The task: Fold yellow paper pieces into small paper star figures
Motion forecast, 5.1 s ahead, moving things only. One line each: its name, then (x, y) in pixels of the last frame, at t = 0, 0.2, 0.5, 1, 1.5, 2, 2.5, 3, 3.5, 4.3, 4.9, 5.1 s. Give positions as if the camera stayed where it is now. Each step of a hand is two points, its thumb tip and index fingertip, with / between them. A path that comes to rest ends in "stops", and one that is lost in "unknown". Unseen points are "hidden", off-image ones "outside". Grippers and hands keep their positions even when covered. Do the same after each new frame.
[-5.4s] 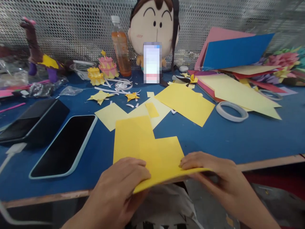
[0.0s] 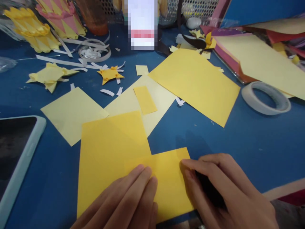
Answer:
yellow paper sheet (folded and torn to a square): (162, 184) (162, 183) (163, 179) (163, 196) (167, 189) (156, 190) (159, 190) (161, 182) (159, 189) (163, 212) (159, 208) (159, 208)
right hand: (189, 175)/(182, 167) (179, 194)/(173, 202) (175, 206)/(167, 207) (219, 208)/(194, 217) (135, 228)/outside (179, 223)/outside (215, 203)/(195, 206) (177, 215)/(162, 226) (211, 213)/(181, 209) (211, 216)/(220, 206) (196, 201)/(192, 176) (197, 200)/(192, 176)

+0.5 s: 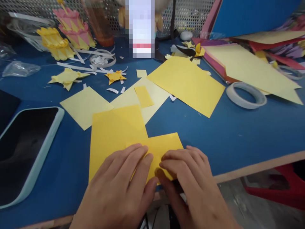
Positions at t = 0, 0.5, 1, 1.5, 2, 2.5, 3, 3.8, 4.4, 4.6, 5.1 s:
yellow paper sheet (folded and torn to a square): (157, 155) (157, 164) (160, 157) (152, 161) (154, 163) (155, 155) (154, 162) (155, 170) (153, 172) (153, 173) (153, 175)
left hand: (151, 176)/(151, 158) (128, 187)/(147, 160) (120, 184)/(142, 157) (123, 186)/(141, 160) (124, 184)/(142, 158) (136, 189)/(160, 188) (127, 193)/(148, 191) (101, 204)/(131, 200) (51, 143)/(48, 120) (53, 133)/(39, 108) (54, 121)/(31, 99)
right hand: (167, 174)/(160, 173) (199, 170)/(180, 175) (135, 185)/(127, 201) (170, 188)/(152, 186) (200, 174)/(181, 170) (168, 180)/(156, 185) (196, 180)/(171, 173) (192, 173)/(194, 157) (182, 165)/(179, 147) (183, 165)/(178, 147) (184, 166)/(179, 150)

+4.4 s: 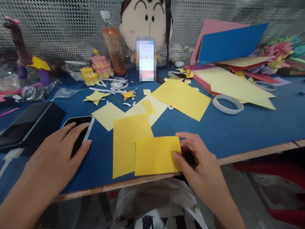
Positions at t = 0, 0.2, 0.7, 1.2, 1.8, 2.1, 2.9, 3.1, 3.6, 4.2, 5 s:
yellow paper sheet (folded and torn to a square): (158, 156) (158, 156) (158, 156) (158, 156) (167, 175) (172, 186) (171, 197) (163, 180) (157, 171) (154, 171) (152, 169)
left hand: (89, 138)/(86, 123) (90, 131)/(82, 116) (95, 122)/(79, 110) (83, 138)/(73, 137) (134, 190)/(150, 164) unknown
right hand: (177, 150)/(175, 138) (178, 150)/(174, 138) (179, 150)/(174, 139) (177, 149)/(173, 138) (183, 189)/(174, 177) (186, 219)/(191, 206) (167, 195)/(189, 206) (167, 164)/(172, 178) (160, 151)/(165, 166) (157, 149)/(165, 162) (158, 147)/(161, 156)

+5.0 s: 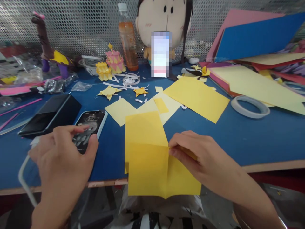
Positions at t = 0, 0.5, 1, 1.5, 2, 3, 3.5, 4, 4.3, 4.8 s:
yellow paper sheet (folded and torn to a square): (166, 170) (165, 172) (163, 179) (162, 178) (162, 178) (162, 177) (162, 176) (163, 164) stops
left hand: (89, 133)/(84, 128) (112, 147)/(112, 133) (152, 158)/(152, 173) (151, 154)/(153, 167) (157, 155)/(153, 167) (156, 156)/(149, 168) (156, 153)/(149, 165) (146, 156)/(153, 146) (146, 164)/(155, 151) (146, 166)/(158, 157)
right hand: (172, 148)/(176, 158) (170, 150)/(174, 160) (165, 159)/(170, 173) (164, 155)/(169, 170) (165, 158)/(179, 165) (166, 154)/(178, 161) (163, 152)/(174, 160) (179, 138)/(174, 129) (179, 138)/(176, 138) (179, 139)/(180, 142)

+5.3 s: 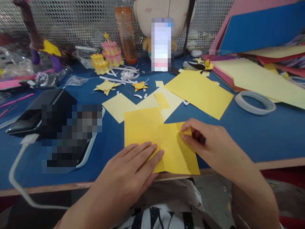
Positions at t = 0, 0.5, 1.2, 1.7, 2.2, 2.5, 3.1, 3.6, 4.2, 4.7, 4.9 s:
yellow paper sheet (folded and torn to a square): (167, 149) (167, 151) (170, 140) (171, 141) (175, 141) (181, 139) (198, 127) (185, 171) (181, 161) (177, 145) (175, 144)
yellow paper square half: hidden hidden hidden hidden hidden (146, 143) (154, 143) (149, 140) stops
left hand: (157, 170)/(163, 154) (153, 170)/(161, 155) (155, 168)/(161, 154) (153, 169)/(162, 155) (156, 168)/(165, 152) (153, 171)/(167, 160) (149, 170)/(162, 160) (152, 167)/(161, 162) (152, 177)/(163, 170) (154, 162)/(164, 146) (162, 179)/(178, 164)
right hand: (185, 133)/(183, 135) (186, 139)/(183, 143) (188, 141)/(183, 143) (188, 141)/(186, 148) (188, 147)/(185, 151) (189, 150)/(186, 148) (210, 144)/(209, 125) (208, 168)/(197, 173) (193, 167)/(179, 162) (184, 150)/(185, 161) (182, 144)/(185, 156)

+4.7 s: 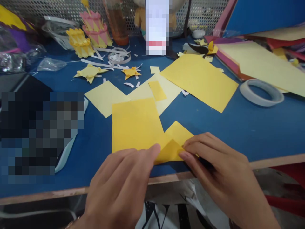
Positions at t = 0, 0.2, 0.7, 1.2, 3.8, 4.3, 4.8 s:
left hand: (146, 166)/(158, 148) (155, 184)/(174, 167) (165, 184)/(178, 164) (168, 185)/(174, 160) unknown
right hand: (182, 150)/(183, 162) (180, 142)/(183, 156) (179, 138)/(183, 153) (177, 138)/(182, 150) (176, 138)/(182, 150) (177, 138)/(183, 152) (178, 137)/(182, 148)

